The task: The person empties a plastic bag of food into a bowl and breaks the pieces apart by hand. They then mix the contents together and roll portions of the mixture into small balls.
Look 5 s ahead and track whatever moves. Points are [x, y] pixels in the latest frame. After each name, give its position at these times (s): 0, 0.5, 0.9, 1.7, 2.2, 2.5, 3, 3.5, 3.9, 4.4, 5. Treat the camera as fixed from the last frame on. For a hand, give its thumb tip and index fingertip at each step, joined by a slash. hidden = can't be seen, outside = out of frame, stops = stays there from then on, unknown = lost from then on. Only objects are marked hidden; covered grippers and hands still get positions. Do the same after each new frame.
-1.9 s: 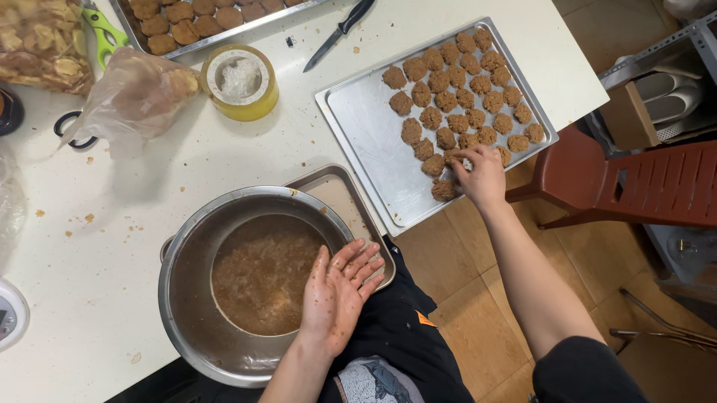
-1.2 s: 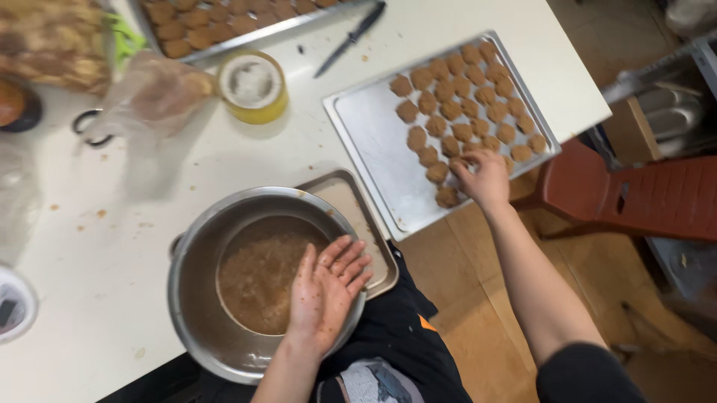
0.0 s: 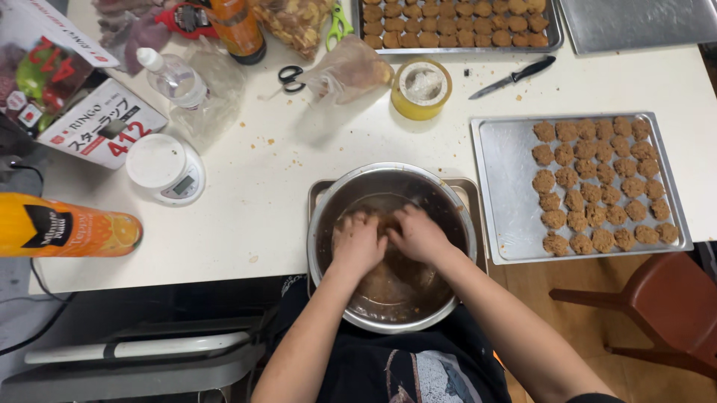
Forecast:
translucent plastic bag: [345, 74] [345, 74] [345, 74] [350, 60] [402, 50] [421, 188] [410, 221] [395, 219] [420, 193] [441, 141] [218, 37]
bunch of orange and tan food pieces: [363, 71] [363, 71] [363, 71] [364, 60] [409, 46] [449, 178] [419, 218] [387, 238] [372, 240] [382, 242] [386, 232]
left hand: [382, 237]/[373, 218] [388, 219]/[381, 205] [393, 214]/[394, 211] [336, 70]/[332, 76] [402, 101]/[403, 98] [365, 231]/[368, 231] [365, 263]/[373, 241] [334, 251]/[348, 221] [347, 244]/[353, 218] [365, 250]/[359, 223] [370, 244]/[360, 225]
right hand: [391, 230]/[397, 213] [395, 225]/[400, 217] [398, 219]/[408, 225] [398, 217]/[401, 212] [439, 162]/[389, 169] [492, 186]/[460, 188] [454, 196]/[448, 192] [443, 204]/[440, 203] [488, 176]/[482, 176] [519, 103]/[512, 125] [404, 154]/[406, 146]

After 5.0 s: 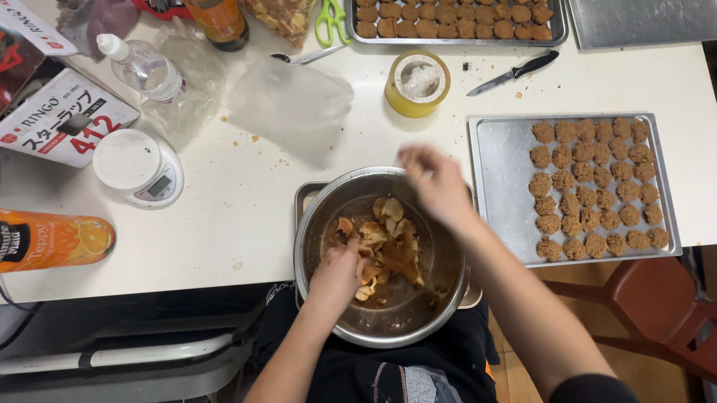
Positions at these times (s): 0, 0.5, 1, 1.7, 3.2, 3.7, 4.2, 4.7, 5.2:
bunch of orange and tan food pieces: [383, 249] [372, 262] [380, 256] [374, 252] [387, 259] [379, 264] [383, 258] stops
left hand: [366, 261]/[354, 239] [369, 241]/[357, 239] [372, 248]/[365, 203] [372, 235]/[372, 206] [381, 244]/[369, 212] [373, 258]/[368, 236] [374, 227]/[366, 233] [374, 216]/[366, 220] [386, 218]/[382, 204]
right hand: [404, 166]/[406, 156] [369, 263]/[376, 210] [383, 226]/[392, 227] [386, 238]/[395, 236] [475, 206]/[479, 198] [380, 260]/[388, 213] [386, 216]/[394, 223] [390, 205]/[396, 214] [391, 213]/[390, 205]

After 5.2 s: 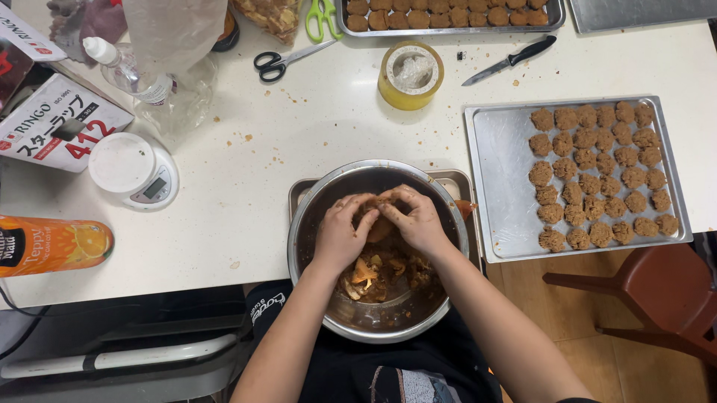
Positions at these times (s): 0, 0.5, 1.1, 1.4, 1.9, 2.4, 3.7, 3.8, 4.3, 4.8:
left hand: [375, 212]/[371, 198] [370, 216]/[365, 209] [368, 208]/[367, 198] [374, 213]/[367, 201] [377, 240]/[370, 213] [370, 240]/[363, 224] [376, 221]/[367, 212] [375, 223]/[367, 213] [371, 225]/[355, 209] [372, 225]/[358, 210]
right hand: [380, 207]/[379, 199] [384, 205]/[376, 207] [382, 212]/[375, 197] [422, 198]/[415, 195] [466, 192]/[464, 189] [391, 222]/[389, 207] [434, 203]/[429, 202] [459, 191]/[456, 188] [401, 239]/[392, 222] [400, 225]/[395, 216]

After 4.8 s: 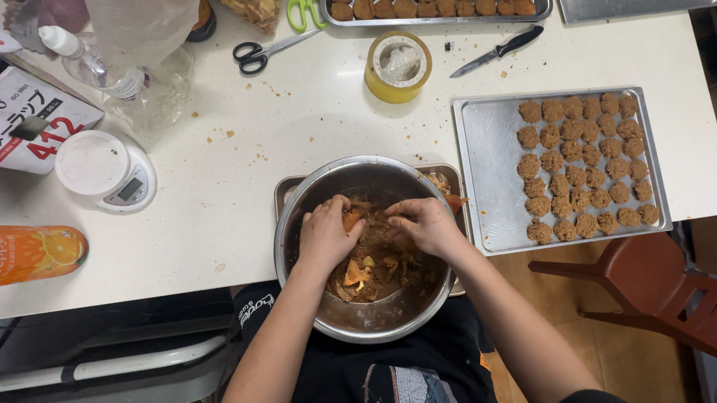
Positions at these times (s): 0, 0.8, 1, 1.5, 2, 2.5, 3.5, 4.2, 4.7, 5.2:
left hand: [361, 223]/[346, 208] [362, 230]/[354, 222] [358, 221]/[350, 220] [360, 221]/[348, 212] [358, 214]/[349, 195] [373, 221]/[373, 205] [377, 233]/[373, 226] [365, 237]/[361, 218] [359, 246]/[355, 244] [366, 265]/[350, 223]
right hand: [390, 223]/[385, 214] [397, 269]/[386, 223] [400, 262]/[386, 235] [398, 280]/[405, 277] [382, 224]/[383, 217] [388, 218]/[380, 208] [422, 200]/[415, 206] [471, 191]/[469, 185] [376, 271]/[374, 231] [376, 264]/[381, 259]

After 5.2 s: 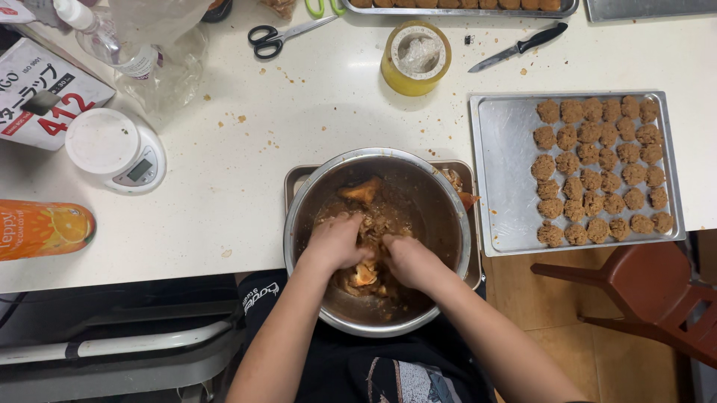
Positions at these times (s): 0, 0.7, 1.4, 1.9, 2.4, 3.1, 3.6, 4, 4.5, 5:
left hand: [373, 259]/[358, 216] [377, 221]/[366, 201] [376, 210]/[384, 202] [383, 215]/[384, 209] [386, 217]/[384, 204] [385, 218]/[374, 208] [381, 220]/[375, 208] [382, 219]/[384, 208] [381, 214]/[383, 208] [361, 198]/[364, 187]
right hand: [383, 259]/[388, 254] [383, 229]/[393, 207] [393, 221]/[397, 204] [389, 220]/[391, 199] [393, 217]/[391, 202] [394, 218]/[389, 209] [390, 221]/[385, 213] [393, 219]/[390, 215] [393, 221]/[391, 217] [479, 195]/[482, 190]

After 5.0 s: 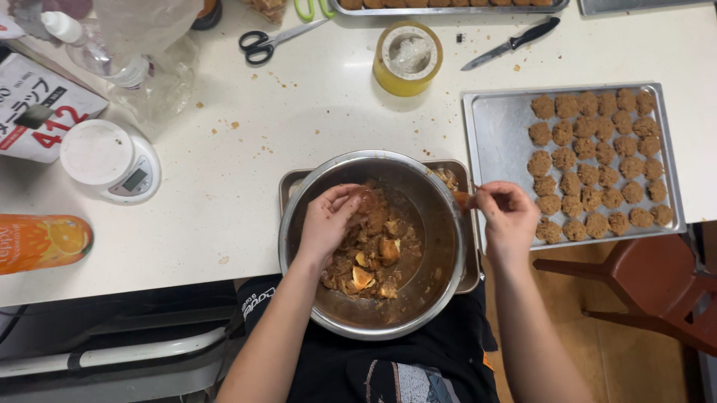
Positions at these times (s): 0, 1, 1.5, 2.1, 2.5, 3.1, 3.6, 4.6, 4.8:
left hand: [357, 199]/[360, 188] [376, 214]/[372, 197] [375, 215]/[374, 200] [377, 217]/[377, 203] [375, 216]/[375, 200] [380, 213]/[385, 200] [380, 214]/[381, 209] stops
right hand: [476, 194]/[478, 188] [385, 222]/[384, 211] [385, 224]/[382, 214] [396, 215]/[396, 209] [480, 188]/[482, 185] [390, 221]/[387, 211] [389, 226]/[387, 217] stops

